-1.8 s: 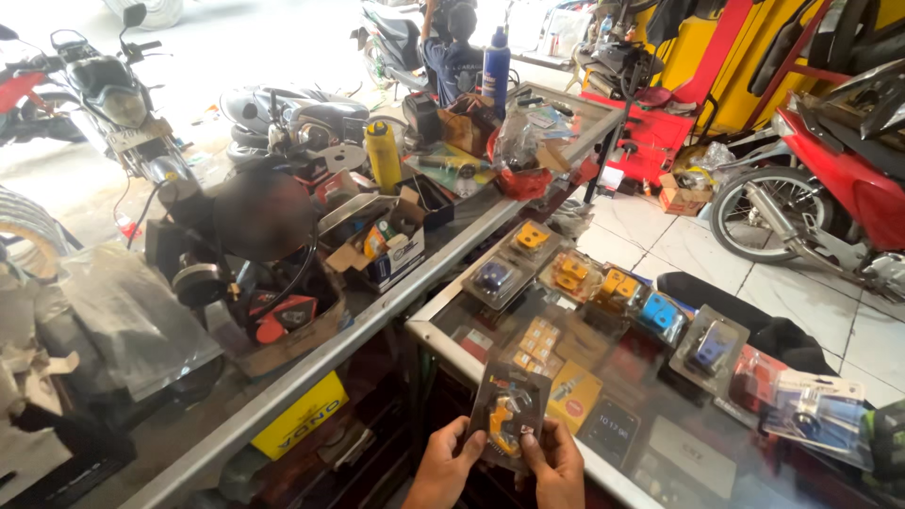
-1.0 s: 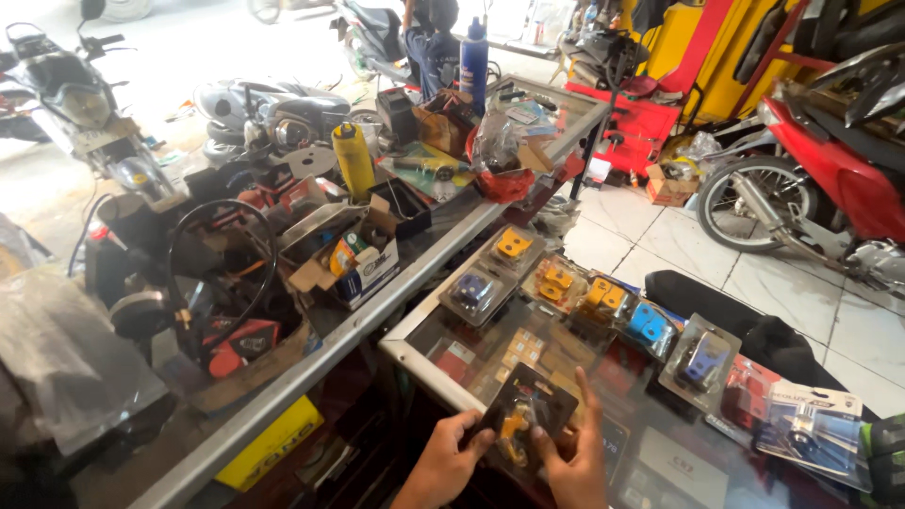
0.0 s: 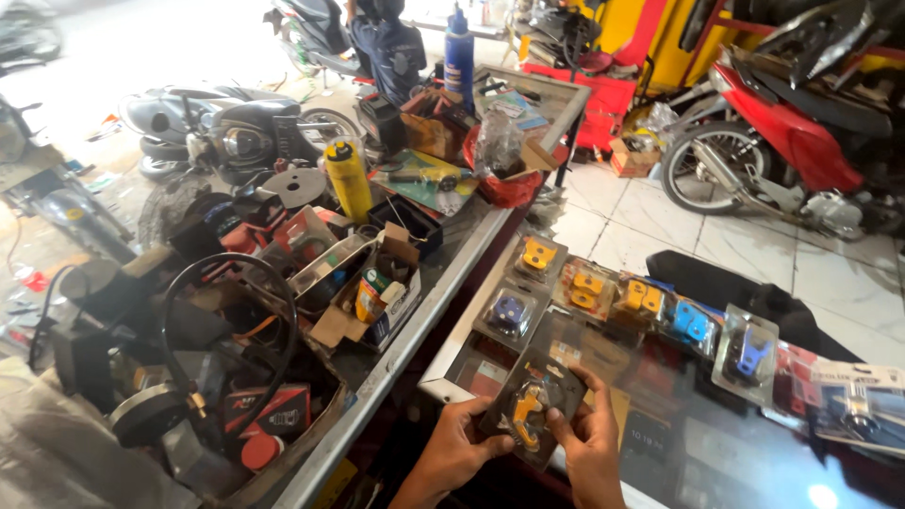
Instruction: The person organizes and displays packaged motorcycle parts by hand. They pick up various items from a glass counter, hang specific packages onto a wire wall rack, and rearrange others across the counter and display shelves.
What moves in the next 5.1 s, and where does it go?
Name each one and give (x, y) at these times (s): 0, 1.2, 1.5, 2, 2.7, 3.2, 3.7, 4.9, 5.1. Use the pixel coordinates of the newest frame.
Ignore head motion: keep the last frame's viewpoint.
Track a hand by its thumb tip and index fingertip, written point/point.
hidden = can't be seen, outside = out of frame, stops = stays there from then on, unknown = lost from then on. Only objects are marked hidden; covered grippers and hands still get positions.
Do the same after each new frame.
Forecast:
dark blister pack with gold hook part: (532, 409) (522, 328) (513, 295) (513, 294) (514, 297) (515, 293) (515, 292) hidden hidden
left hand: (516, 444)/(517, 411) (498, 337)/(495, 322) (490, 293)/(483, 284) (490, 291)/(483, 285) (492, 289)/(485, 285) (491, 290)/(483, 287) (490, 289)/(475, 273) outside outside
right hand: (550, 411)/(571, 371) (554, 343)/(546, 334) (535, 298)/(535, 289) (536, 297)/(530, 293) (537, 301)/(533, 294) (545, 303)/(541, 298) (552, 327)/(550, 317) outside outside

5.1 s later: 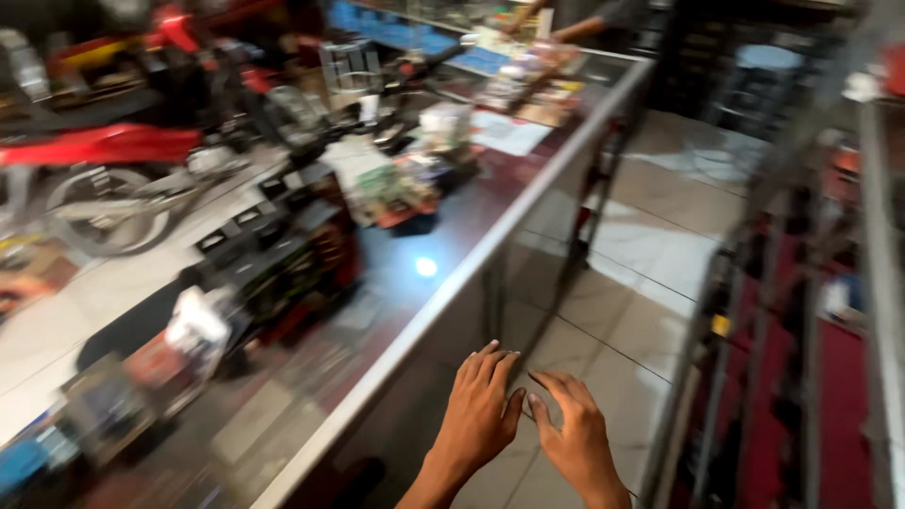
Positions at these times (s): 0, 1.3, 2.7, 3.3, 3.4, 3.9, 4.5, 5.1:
left hand: (519, 392)/(514, 355) (735, 303)/(748, 268) outside outside outside outside outside outside
right hand: (532, 397)/(534, 371) (760, 320)/(780, 302) outside outside outside outside outside outside

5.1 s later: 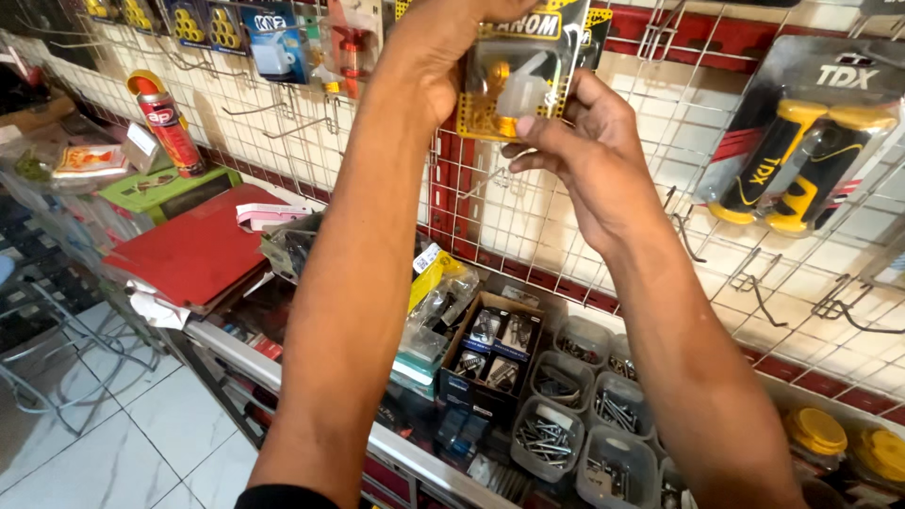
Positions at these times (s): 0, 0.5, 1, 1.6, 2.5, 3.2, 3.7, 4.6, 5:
yellow PANOM pack with orange part: (519, 68) (490, 111) (468, 288) (425, 503) outside hidden hidden hidden hidden
left hand: (525, 1)/outside (482, 54)/(487, 44) (467, 334)/(457, 294) outside outside unknown
right hand: (523, 124)/(526, 78) (495, 172)/(498, 134) (481, 336)/(484, 303) outside/(441, 497) outside unknown

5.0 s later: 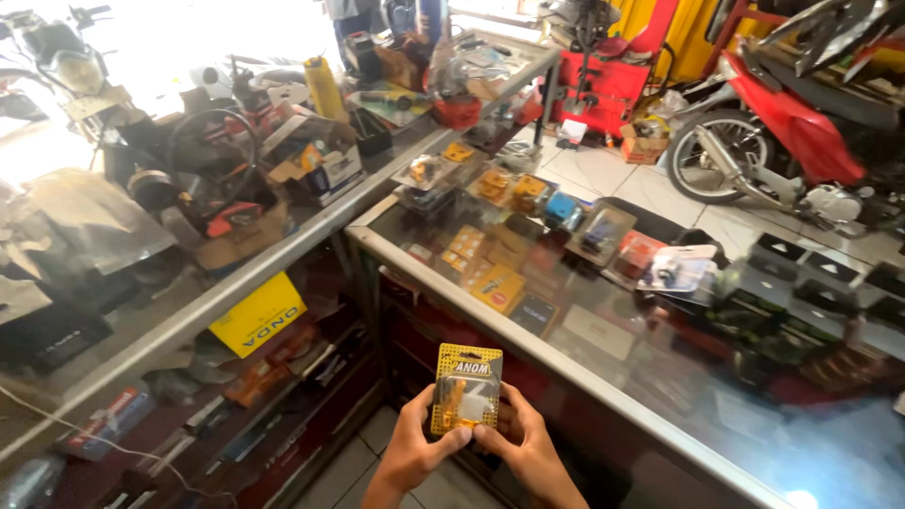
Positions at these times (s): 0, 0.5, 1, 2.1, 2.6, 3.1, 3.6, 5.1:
yellow PANOM pack with orange part: (467, 392) (401, 314) (417, 231) (455, 206) (455, 193) (454, 187) (450, 185) (457, 197)
left hand: (467, 431)/(464, 392) (401, 353)/(383, 319) (431, 272)/(398, 233) (457, 244)/(444, 213) (448, 244)/(442, 210) (448, 253)/(442, 211) (448, 255)/(445, 212) (521, 356)/(533, 332)
right hand: (476, 430)/(482, 384) (409, 350)/(419, 324) (425, 269)/(434, 256) (462, 248)/(482, 216) (464, 237)/(481, 202) (459, 233)/(478, 200) (455, 228)/(475, 197) (528, 364)/(545, 352)

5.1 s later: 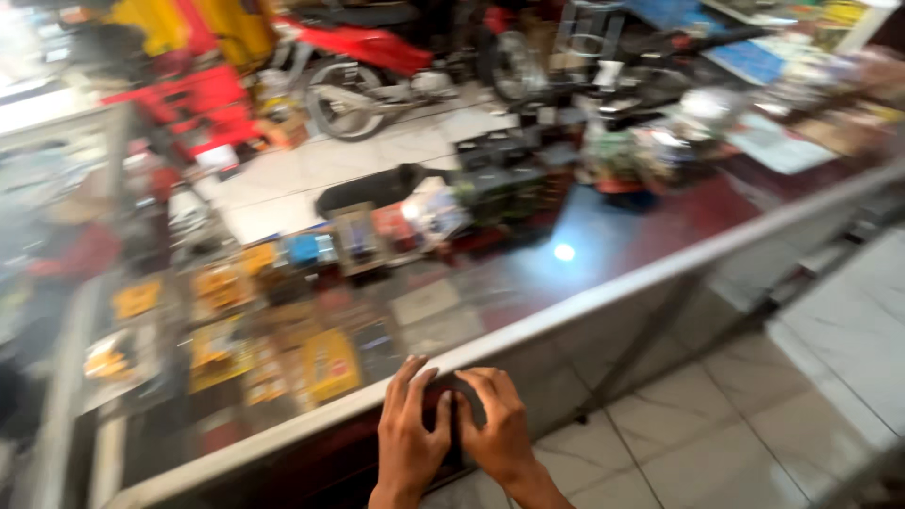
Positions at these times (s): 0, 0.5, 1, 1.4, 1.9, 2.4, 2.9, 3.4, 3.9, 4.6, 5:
left hand: (446, 396)/(432, 368) (709, 439)/(717, 398) (847, 443)/(870, 414) outside outside outside outside outside unknown
right hand: (460, 394)/(460, 371) (728, 435)/(743, 414) (859, 454)/(883, 441) outside outside outside outside outside unknown

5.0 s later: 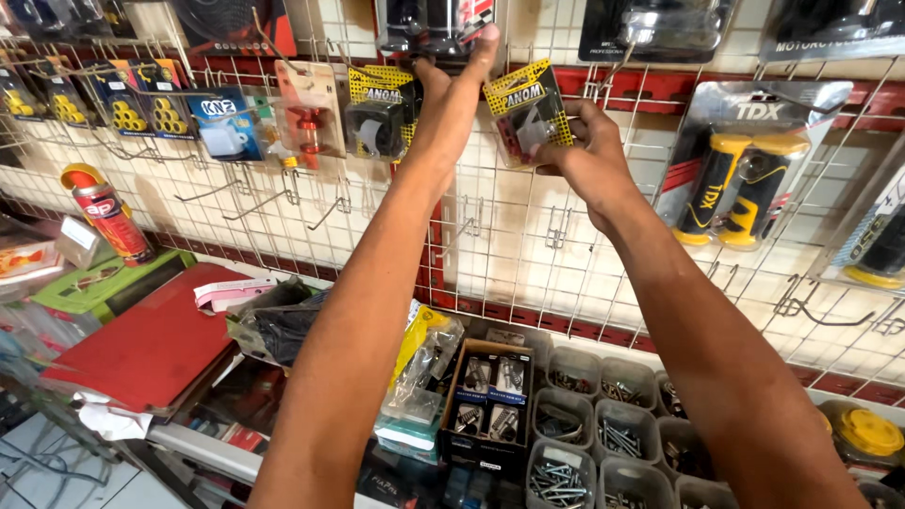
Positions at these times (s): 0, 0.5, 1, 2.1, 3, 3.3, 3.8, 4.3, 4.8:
yellow PANOM pack with red part: (529, 113) (513, 131) (504, 139) (497, 244) outside outside outside outside hidden
left hand: (492, 39)/(429, 49) (496, 57)/(446, 58) (444, 73)/(515, 83) (428, 191)/(481, 182) outside/(388, 497) outside outside outside unknown
right hand: (538, 150)/(546, 111) (541, 161)/(534, 129) (530, 172)/(529, 139) (508, 278)/(528, 242) outside/(422, 475) outside/(436, 503) outside outside unknown

